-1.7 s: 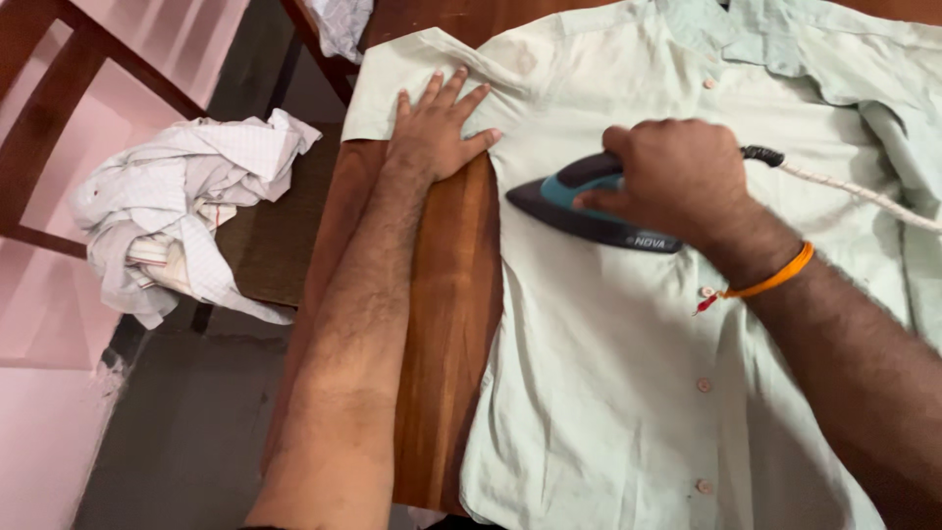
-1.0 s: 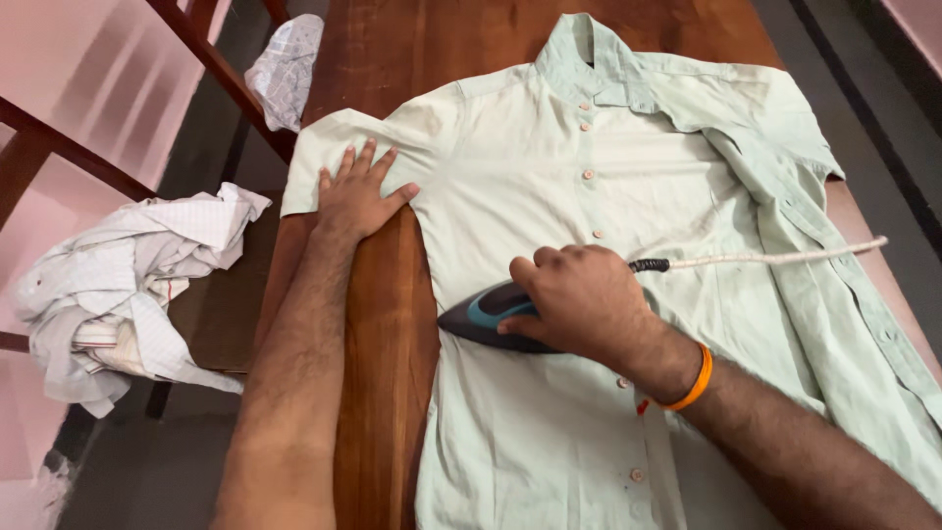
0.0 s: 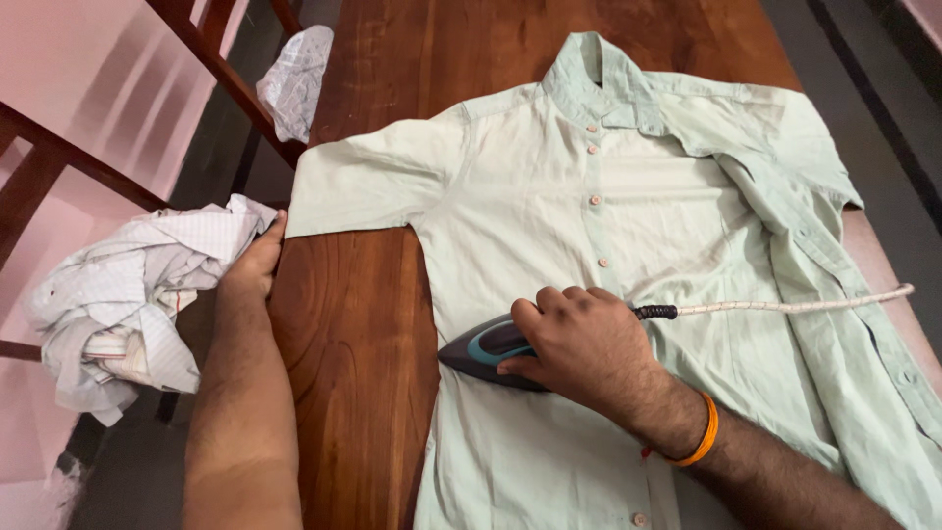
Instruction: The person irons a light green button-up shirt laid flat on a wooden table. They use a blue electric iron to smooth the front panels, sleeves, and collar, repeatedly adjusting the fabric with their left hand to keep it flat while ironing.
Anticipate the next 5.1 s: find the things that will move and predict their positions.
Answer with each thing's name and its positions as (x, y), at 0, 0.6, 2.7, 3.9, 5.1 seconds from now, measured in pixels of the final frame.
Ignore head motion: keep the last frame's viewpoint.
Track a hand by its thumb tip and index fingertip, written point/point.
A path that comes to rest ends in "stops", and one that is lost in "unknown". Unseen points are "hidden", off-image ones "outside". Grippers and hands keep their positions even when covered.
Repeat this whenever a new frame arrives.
blue and black electric iron: (509, 352) (505, 354) (548, 335) (695, 240) (693, 234)
light green button-up shirt: (633, 272) (632, 278) hidden (640, 318) (643, 321)
left hand: (284, 210)/(306, 234) (91, 163)/(119, 143) unknown
right hand: (503, 374)/(539, 328) (502, 371)/(534, 324) (529, 335)/(569, 303) (686, 211)/(737, 203) (682, 203)/(731, 191)

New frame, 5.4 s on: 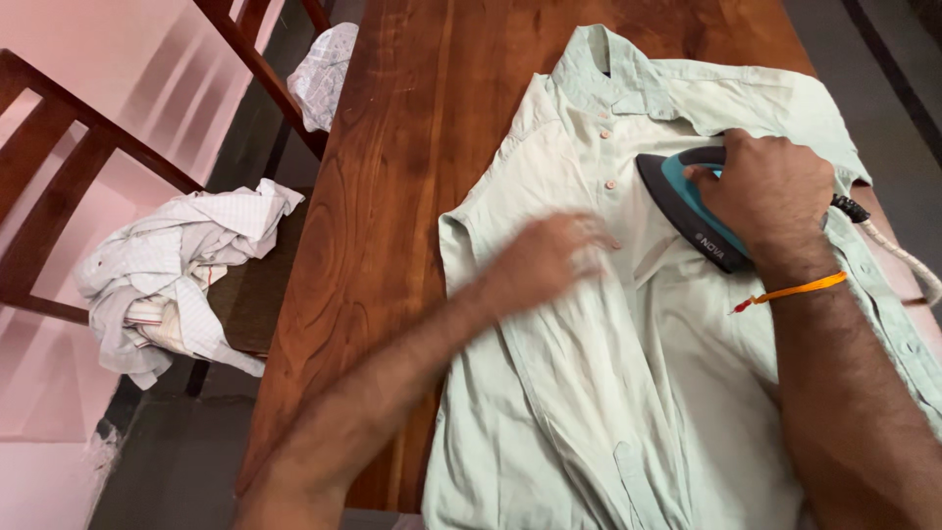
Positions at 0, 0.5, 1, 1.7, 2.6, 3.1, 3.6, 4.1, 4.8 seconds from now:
blue and black electric iron: (698, 208) (693, 204) (706, 172) (713, 155) (594, 237) (542, 221) (548, 157) (553, 206) (551, 210)
left hand: (605, 286)/(611, 249) (583, 209)/(563, 158) (581, 186)/(566, 128) (586, 345)/(593, 269) (587, 444)/(624, 376) (591, 457)/(628, 396) (591, 453)/(627, 392) (590, 459)/(629, 399) (591, 477)/(628, 414)
right hand: (688, 176)/(735, 164) (680, 178)/(727, 161) (689, 145)/(741, 126) (695, 135)/(753, 108) (583, 235)/(622, 200) (528, 201)/(561, 179) (536, 127)/(568, 110) (532, 167)/(560, 150) (532, 173)/(540, 153)

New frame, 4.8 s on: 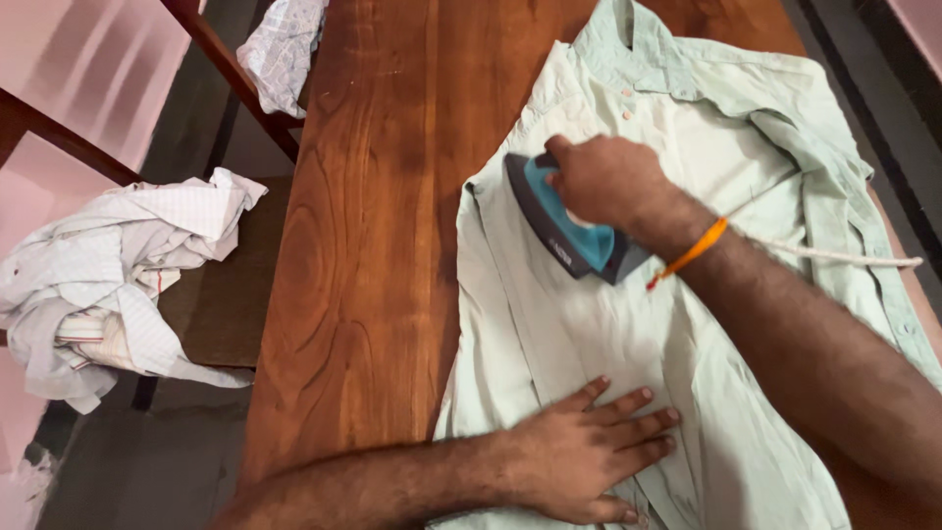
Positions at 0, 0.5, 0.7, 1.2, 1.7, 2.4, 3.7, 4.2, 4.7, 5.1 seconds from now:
blue and black electric iron: (571, 219) (575, 178) (579, 173) (584, 175) (570, 259) (600, 343) (589, 210) (594, 310) (582, 225) (582, 166)
left hand: (630, 511)/(663, 440) (567, 300)/(560, 266) (517, 239)/(499, 185) (512, 245)/(488, 179) (515, 258)/(483, 177) (513, 257)/(478, 176) stops
right hand: (552, 179)/(558, 156) (560, 144)/(573, 122) (562, 137)/(577, 114) (572, 147)/(579, 115) (555, 213)/(552, 187) (576, 277)/(565, 237) (560, 164)/(569, 142) (554, 247)/(556, 218) (556, 171)/(573, 154) (567, 120)/(579, 107)

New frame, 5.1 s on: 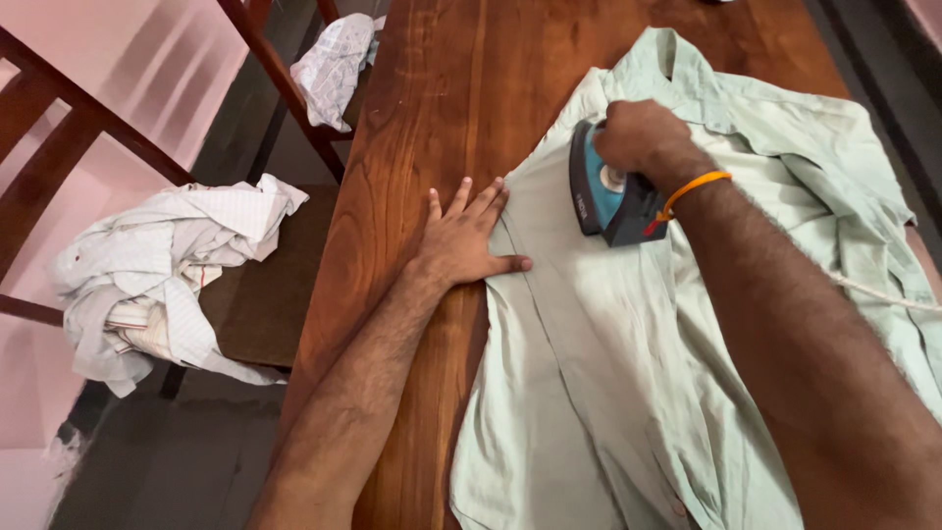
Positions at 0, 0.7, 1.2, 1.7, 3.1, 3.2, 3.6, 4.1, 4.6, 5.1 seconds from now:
blue and black electric iron: (612, 185) (596, 292) (630, 447) (658, 389) (747, 278) (747, 278) (747, 278) (747, 278) (776, 270) (636, 306)
light green button-up shirt: (670, 287) (670, 287) (670, 287) (670, 287) (713, 358) (712, 361) (735, 344) (753, 326) (736, 341) (736, 341)
left hand: (532, 270)/(500, 186) (511, 222)/(499, 184) (513, 230)/(494, 182) (506, 219)/(491, 173) (634, 464)/(676, 391) (635, 467)/(678, 393) (657, 439)/(703, 375) (680, 434)/(721, 360) (641, 474)/(676, 395) (645, 480)/(684, 414)
right hand: (599, 139)/(612, 128) (560, 246)/(565, 218) (593, 364)/(588, 315) (608, 320)/(600, 275) (661, 232)/(635, 188) (654, 233)/(631, 191) (690, 216)/(675, 175) (720, 225)/(713, 163) (740, 259)/(745, 209) (622, 289)/(643, 254)

